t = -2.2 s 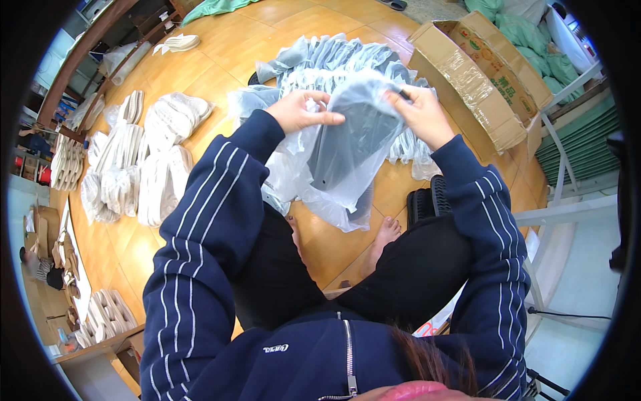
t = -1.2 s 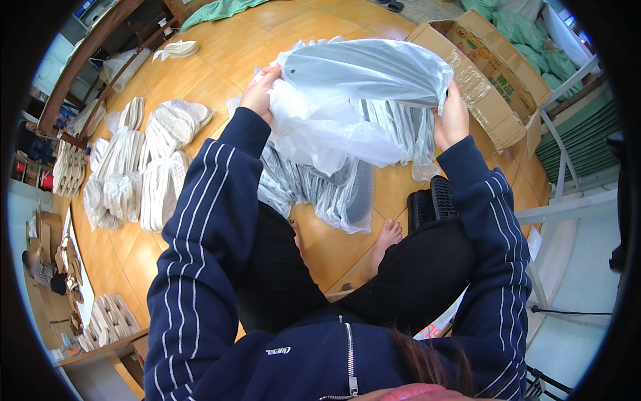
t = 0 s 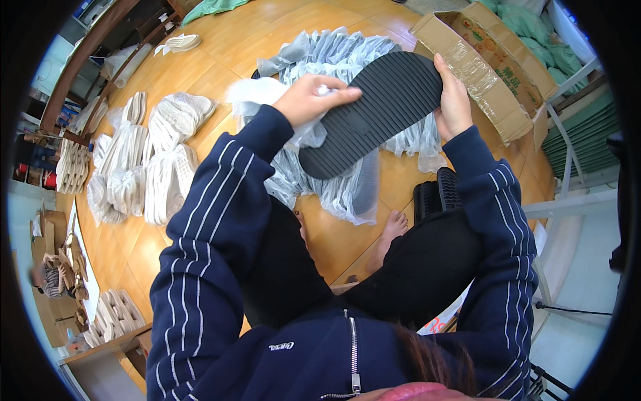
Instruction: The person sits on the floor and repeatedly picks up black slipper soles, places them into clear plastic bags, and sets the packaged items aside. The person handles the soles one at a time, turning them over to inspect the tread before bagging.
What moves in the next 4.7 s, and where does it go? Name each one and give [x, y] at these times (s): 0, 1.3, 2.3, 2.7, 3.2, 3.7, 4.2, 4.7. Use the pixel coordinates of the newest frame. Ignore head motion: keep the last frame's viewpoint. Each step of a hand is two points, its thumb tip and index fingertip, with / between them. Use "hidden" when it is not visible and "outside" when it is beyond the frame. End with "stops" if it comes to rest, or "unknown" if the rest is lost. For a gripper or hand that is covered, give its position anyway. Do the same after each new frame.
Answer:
black slipper sole: [373, 113] [337, 55] [350, 73] [357, 67] [387, 69] [380, 72] [357, 66] [338, 63]
bunch of clear plastic bags: [275, 112] [329, 135] [331, 143] [332, 137] [291, 113] [320, 125] [346, 147] [349, 158]
left hand: [348, 90]/[347, 94] [323, 52]/[323, 54] [338, 65]/[333, 59] [346, 65]/[340, 57] [377, 89]/[361, 67] [370, 80]/[353, 64] [338, 60]/[335, 57] [330, 54]/[350, 68]
right hand: [441, 58]/[424, 59] [371, 112]/[370, 89] [396, 92]/[398, 91] [389, 86]/[391, 83] [397, 93]/[395, 93] [398, 90]/[399, 93] [402, 82]/[391, 91] [365, 112]/[362, 89]

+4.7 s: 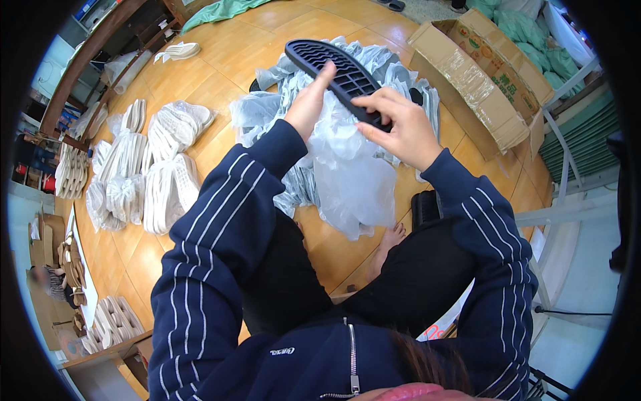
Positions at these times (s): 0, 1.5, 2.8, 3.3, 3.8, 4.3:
black slipper sole: [340, 80] [449, 208] [444, 204] stops
black slipper sole: hidden hidden [391, 78] [358, 94] [359, 74] [387, 125]
bunch of clear plastic bags: [349, 170] [313, 153] [316, 164] [343, 136] [305, 93] [240, 63]
left hand: [331, 66]/[350, 80] [285, 71]/[289, 71] [303, 66]/[311, 76] [289, 54]/[297, 68] outside outside
right hand: [365, 126]/[362, 103] [445, 224]/[457, 215] [469, 80]/[459, 74] [417, 101]/[399, 104] [399, 96]/[376, 106] [408, 95]/[413, 98]

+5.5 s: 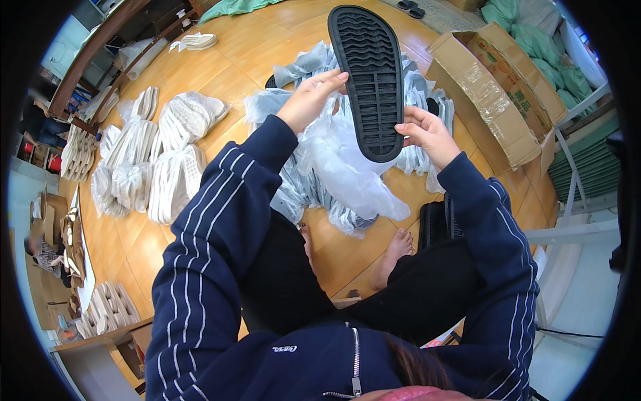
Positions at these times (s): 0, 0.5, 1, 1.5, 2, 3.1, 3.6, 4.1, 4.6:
black slipper sole: [371, 84] [377, 86] [362, 95] [374, 89] [351, 84] [466, 217] stops
black slipper sole: hidden hidden hidden hidden hidden [373, 192] [368, 195] [432, 108] [385, 132]
bunch of clear plastic bags: [346, 165] [353, 167] [360, 178] [357, 178] [374, 177] [322, 113] [317, 129] [335, 156] [350, 220]
left hand: [345, 74]/[356, 84] [349, 72]/[360, 81] [354, 79]/[362, 82] [343, 65]/[341, 86] [320, 54]/[357, 73] [305, 44]/[302, 44] [309, 64]/[306, 64] [355, 81]/[363, 106] [381, 129]/[382, 129]
right hand: [399, 125]/[393, 111] [397, 121]/[397, 90] [397, 105]/[399, 92] [403, 112]/[396, 103] [374, 144]/[384, 82] [398, 205]/[400, 193] [364, 212]/[368, 208] [445, 136]/[444, 127] [435, 117]/[418, 94]

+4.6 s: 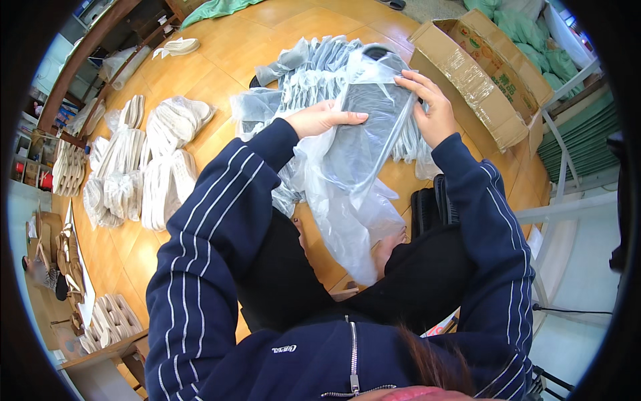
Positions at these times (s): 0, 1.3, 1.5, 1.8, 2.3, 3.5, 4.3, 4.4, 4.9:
black slipper sole: [368, 120] [418, 103] [426, 113] [392, 145] [365, 98] [420, 98] [464, 202] stops
bunch of clear plastic bags: [340, 211] [309, 145] [298, 121] [265, 112] [341, 163] [338, 134] [304, 129] [307, 127] [301, 137]
left hand: [364, 117]/[365, 118] [287, 73]/[289, 83] [251, 65]/[248, 72] [354, 93]/[349, 91] [346, 84]/[348, 89] [308, 67]/[319, 72] [268, 66]/[260, 61] [266, 63]/[258, 58] [262, 69]/[258, 64]
right hand: [417, 102]/[398, 81] [470, 82]/[462, 84] [457, 82]/[453, 83] [427, 77]/[415, 79] [425, 76]/[418, 75] [460, 112]/[428, 116] [431, 210]/[439, 199] [396, 207]/[397, 193] [361, 210]/[363, 201]

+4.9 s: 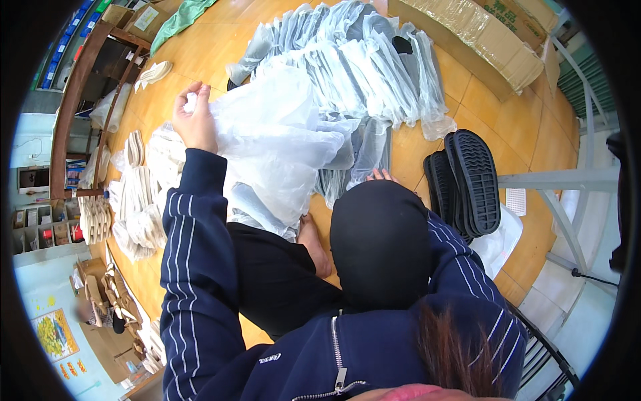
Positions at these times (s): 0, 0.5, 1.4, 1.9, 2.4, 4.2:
black slipper sole: [373, 160] [393, 132] [319, 121] [319, 128] [374, 92] [276, 75]
bunch of clear plastic bags: [272, 140] [291, 161] [301, 180] [297, 192] [307, 203] [323, 152]
left hand: [205, 88]/[200, 85] [260, 91]/[259, 82] [321, 129]/[311, 116] [314, 137]/[309, 120] [320, 150]/[315, 140] [258, 68]/[271, 81]
right hand: [374, 188]/[373, 178] [418, 122]/[412, 124] [362, 76]/[346, 60] [353, 103]/[352, 88] [424, 5]/[422, 12] [350, 61]/[345, 50]

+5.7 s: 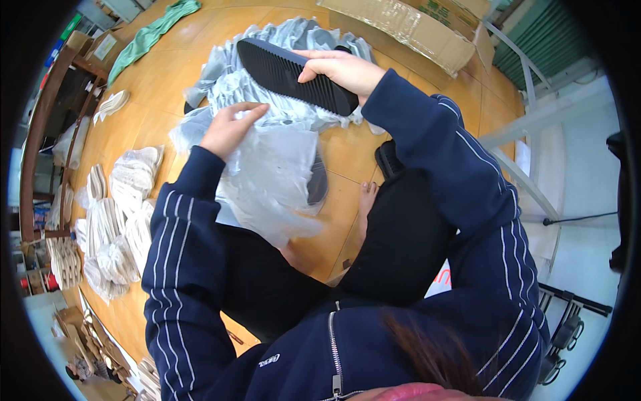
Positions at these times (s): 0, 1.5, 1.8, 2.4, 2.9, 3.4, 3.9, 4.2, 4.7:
black slipper sole: [297, 77] [408, 151] stops
black slipper sole: hidden [316, 161] [314, 163] outside [245, 75] [248, 77] [244, 81] [248, 82] [289, 82]
bunch of clear plastic bags: [268, 178] [244, 141] [241, 142] [237, 156] [266, 143] [255, 142] [249, 138] [244, 141] [224, 138]
left hand: [264, 107]/[261, 111] [197, 98]/[203, 97] [196, 98]/[202, 97] [194, 84]/[222, 86] [162, 88]/[195, 80] [173, 86]/[195, 80] [157, 99]/[179, 90] [160, 102]/[171, 94] [135, 112]/[148, 111]
right hand: [301, 77]/[285, 61] [321, 188]/[315, 170] [330, 174]/[323, 155] outside [312, 91]/[311, 98] [318, 64]/[320, 61] [324, 55]/[310, 73] [320, 65]/[310, 77] [343, 45]/[339, 48]

